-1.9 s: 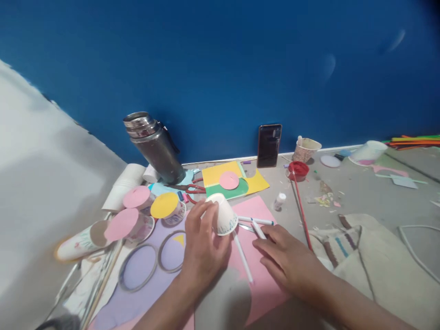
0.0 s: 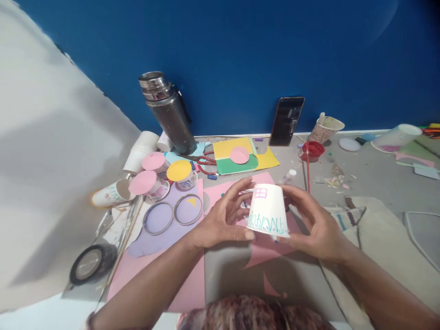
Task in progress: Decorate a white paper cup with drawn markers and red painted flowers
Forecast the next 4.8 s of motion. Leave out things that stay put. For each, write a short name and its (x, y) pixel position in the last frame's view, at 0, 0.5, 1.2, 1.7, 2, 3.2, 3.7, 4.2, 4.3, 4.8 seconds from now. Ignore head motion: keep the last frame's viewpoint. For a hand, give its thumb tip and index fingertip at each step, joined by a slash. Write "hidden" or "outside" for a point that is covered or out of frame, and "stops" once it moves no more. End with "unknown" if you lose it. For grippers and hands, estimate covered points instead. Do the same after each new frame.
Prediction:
decorated white paper cup: (268, 210) (268, 206) (253, 192) (251, 190) (250, 190) hidden (241, 186) (229, 175) (230, 176) (229, 178)
long red paintbrush: (309, 170) (309, 170) (309, 187) outside (395, 144) (402, 139) (423, 129) (336, 118) (328, 116) (332, 144)
left hand: (259, 241)/(255, 180) (267, 243)/(263, 189) (251, 213)/(244, 177) (251, 209)/(241, 176) (250, 208)/(240, 176) unknown
right hand: (274, 232)/(275, 187) (271, 237)/(269, 189) (307, 184)/(296, 179) (390, 146)/(365, 143) (353, 139)/(341, 150) (355, 136)/(342, 148) (388, 121)/(374, 138) (332, 103)/(318, 125) (328, 103)/(313, 124) (320, 134)/(305, 145)

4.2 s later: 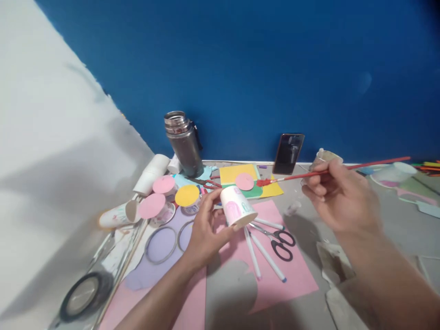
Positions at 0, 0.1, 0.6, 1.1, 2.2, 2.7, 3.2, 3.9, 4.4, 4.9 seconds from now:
decorated white paper cup: (237, 207) (238, 209) (237, 210) (240, 218) (243, 222) stops
long red paintbrush: (333, 171) (327, 166) (332, 194) (312, 208) (300, 212) (299, 210) (298, 209) (297, 210) (299, 208) (301, 208)
left hand: (240, 223)/(226, 193) (243, 224)/(228, 194) (234, 227)/(229, 196) (233, 236)/(234, 202) (232, 242)/(238, 204) stops
right hand: (329, 155)/(319, 170) (326, 153)/(314, 168) (321, 179)/(309, 186) (300, 207)/(296, 211) (294, 213)/(293, 219) (295, 211)/(293, 217) (298, 211)/(296, 217) (296, 210)/(294, 217) (299, 210)/(298, 215) (301, 209)/(300, 215)

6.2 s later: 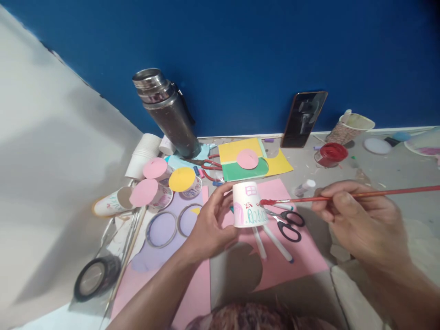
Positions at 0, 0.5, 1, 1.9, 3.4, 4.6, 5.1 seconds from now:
decorated white paper cup: (248, 204) (248, 204) (249, 205) (251, 207) (251, 207) (265, 222) (259, 221)
long red paintbrush: (349, 195) (350, 197) (353, 195) (356, 195) (363, 195) (308, 250) (301, 242)
left hand: (242, 230)/(239, 185) (242, 231)/(239, 186) (244, 232)/(241, 186) (247, 233)/(244, 187) (248, 232)/(243, 187) (270, 263)/(260, 194) (266, 256)/(258, 195)
right hand: (330, 192)/(322, 198) (328, 193)/(322, 200) (332, 191)/(323, 197) (330, 191)/(320, 199) (334, 190)/(326, 195) (274, 265)/(275, 193) (271, 245)/(267, 197)

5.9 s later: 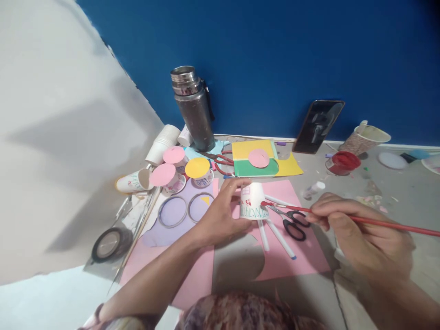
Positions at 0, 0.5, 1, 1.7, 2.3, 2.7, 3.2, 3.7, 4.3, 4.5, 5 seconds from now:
decorated white paper cup: (253, 201) (256, 205) (258, 207) stops
long red paintbrush: (349, 218) (348, 218) (351, 216) (349, 215) (353, 213) (350, 216) (353, 216) (357, 214) (359, 214) stops
left hand: (261, 224)/(254, 185) (264, 230)/(259, 188) (267, 233)/(261, 190) (269, 234)/(260, 189) (268, 233)/(260, 189) (267, 234)/(261, 191) (266, 234)/(261, 192) (268, 234)/(263, 191) stops
right hand: (326, 214)/(315, 219) (320, 213)/(309, 217) (320, 210)/(309, 212) (323, 207)/(311, 212) (330, 208)/(318, 210) (326, 208)/(314, 215) (328, 210)/(316, 212) (332, 207)/(319, 211) (329, 209)/(316, 216) (339, 209)/(326, 215) (341, 207)/(327, 215)

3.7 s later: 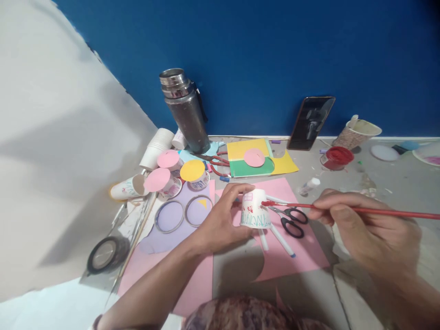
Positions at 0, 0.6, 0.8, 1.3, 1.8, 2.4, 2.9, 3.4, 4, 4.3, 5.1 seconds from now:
long red paintbrush: (351, 209) (352, 209) (355, 211) (355, 209) (350, 217) (347, 219) (350, 222) (351, 220) (361, 221) stops
right hand: (326, 203)/(314, 208) (324, 205)/(311, 214) (332, 205)/(320, 212) (335, 203)/(321, 212) (323, 210)/(315, 211) (322, 216)/(316, 220) (322, 219)/(315, 222) (326, 218)/(319, 222) (335, 218)/(330, 220) (337, 217)/(331, 218) (332, 220)/(326, 219)

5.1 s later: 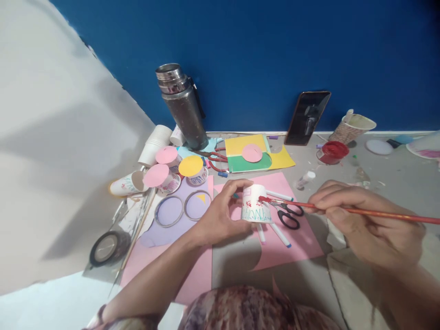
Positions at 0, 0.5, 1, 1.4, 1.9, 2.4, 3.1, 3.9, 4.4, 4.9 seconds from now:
long red paintbrush: (349, 210) (349, 210) (350, 211) (350, 211) (350, 211) (350, 211) (350, 211) (361, 212) (365, 211) (365, 211)
right hand: (323, 209)/(317, 208) (321, 209)/(316, 209) (322, 210)/(314, 211) (324, 210)/(318, 209) (329, 212)/(324, 211) (335, 211)/(329, 212) (329, 212)/(322, 213) (336, 211)/(327, 214) (337, 208)/(327, 212) (342, 211)/(334, 217)

